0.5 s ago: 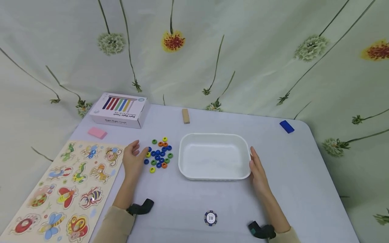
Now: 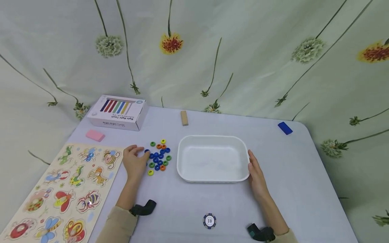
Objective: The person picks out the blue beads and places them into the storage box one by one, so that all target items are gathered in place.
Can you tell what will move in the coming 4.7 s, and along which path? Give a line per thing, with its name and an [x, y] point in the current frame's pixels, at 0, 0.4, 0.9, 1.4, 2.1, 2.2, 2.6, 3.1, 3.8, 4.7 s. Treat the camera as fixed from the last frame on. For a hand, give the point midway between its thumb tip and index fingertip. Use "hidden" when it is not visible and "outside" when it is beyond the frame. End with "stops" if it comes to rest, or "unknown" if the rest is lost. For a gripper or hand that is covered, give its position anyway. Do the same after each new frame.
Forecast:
blue bead: [147, 151] [146, 149] [215, 140] [236, 155] stops
blue bead: [152, 156] [152, 156] [152, 156] [152, 156] [152, 156] [152, 156] [152, 156] [152, 156] [151, 149] [231, 155]
left hand: [139, 149] [140, 147] [207, 140] [229, 155] [229, 155] [228, 154] [169, 143] [143, 149] [147, 148] [223, 154]

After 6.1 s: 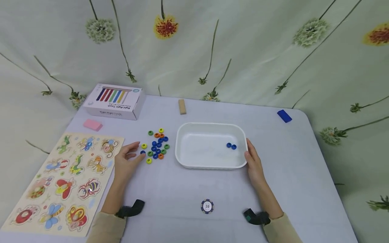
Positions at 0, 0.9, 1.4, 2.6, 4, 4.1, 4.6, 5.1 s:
blue bead: [143, 153] [154, 144] [229, 143] [231, 151] stops
blue bead: [154, 143] [154, 143] [154, 143] hidden [160, 130] [171, 124] [227, 136] [228, 147]
left hand: [135, 147] [147, 144] [222, 143] [169, 135] [155, 128] [166, 124] [219, 136] [220, 147]

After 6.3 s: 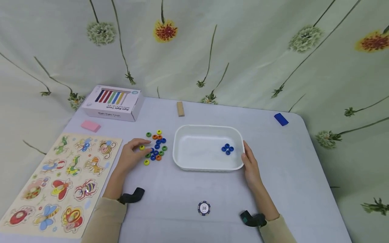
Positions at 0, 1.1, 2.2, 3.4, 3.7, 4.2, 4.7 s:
blue bead: [152, 150] [152, 150] [212, 130] [223, 143] stops
left hand: [144, 145] [144, 143] [205, 131] [180, 140] [145, 147] [146, 155] [149, 154]

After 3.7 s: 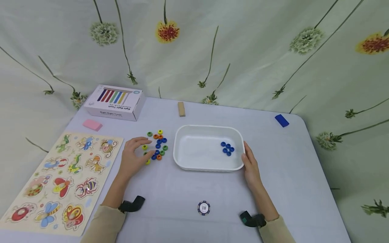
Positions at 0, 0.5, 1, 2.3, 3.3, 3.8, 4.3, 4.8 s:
blue bead: [154, 157] [154, 157] [154, 154] [222, 147] stops
blue bead: [157, 153] [157, 153] [157, 153] [157, 153] [157, 153] [157, 152] [186, 130] [220, 135]
left hand: [147, 147] [147, 155] [150, 153] [214, 146] [150, 149] [151, 151] [179, 131] [213, 136]

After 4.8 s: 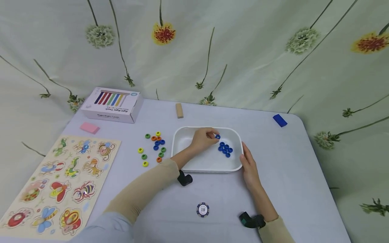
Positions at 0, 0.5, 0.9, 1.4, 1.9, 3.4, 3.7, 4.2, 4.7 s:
blue bead: [218, 136] [217, 145] stops
blue bead: [156, 148] [156, 148] [156, 148] [156, 148] [155, 148] [216, 147] stops
left hand: [211, 137] [209, 145] [198, 140] [145, 140] [147, 145] [209, 148] [209, 148] [186, 138] [147, 138]

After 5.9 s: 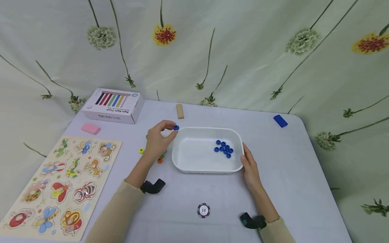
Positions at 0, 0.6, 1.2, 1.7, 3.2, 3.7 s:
blue bead: [176, 128] [214, 139] [216, 146] stops
blue bead: [164, 143] [164, 143] [164, 143] hidden [180, 130] [212, 141]
left hand: [170, 128] [207, 140] [206, 143] [166, 132] [174, 131] [205, 142]

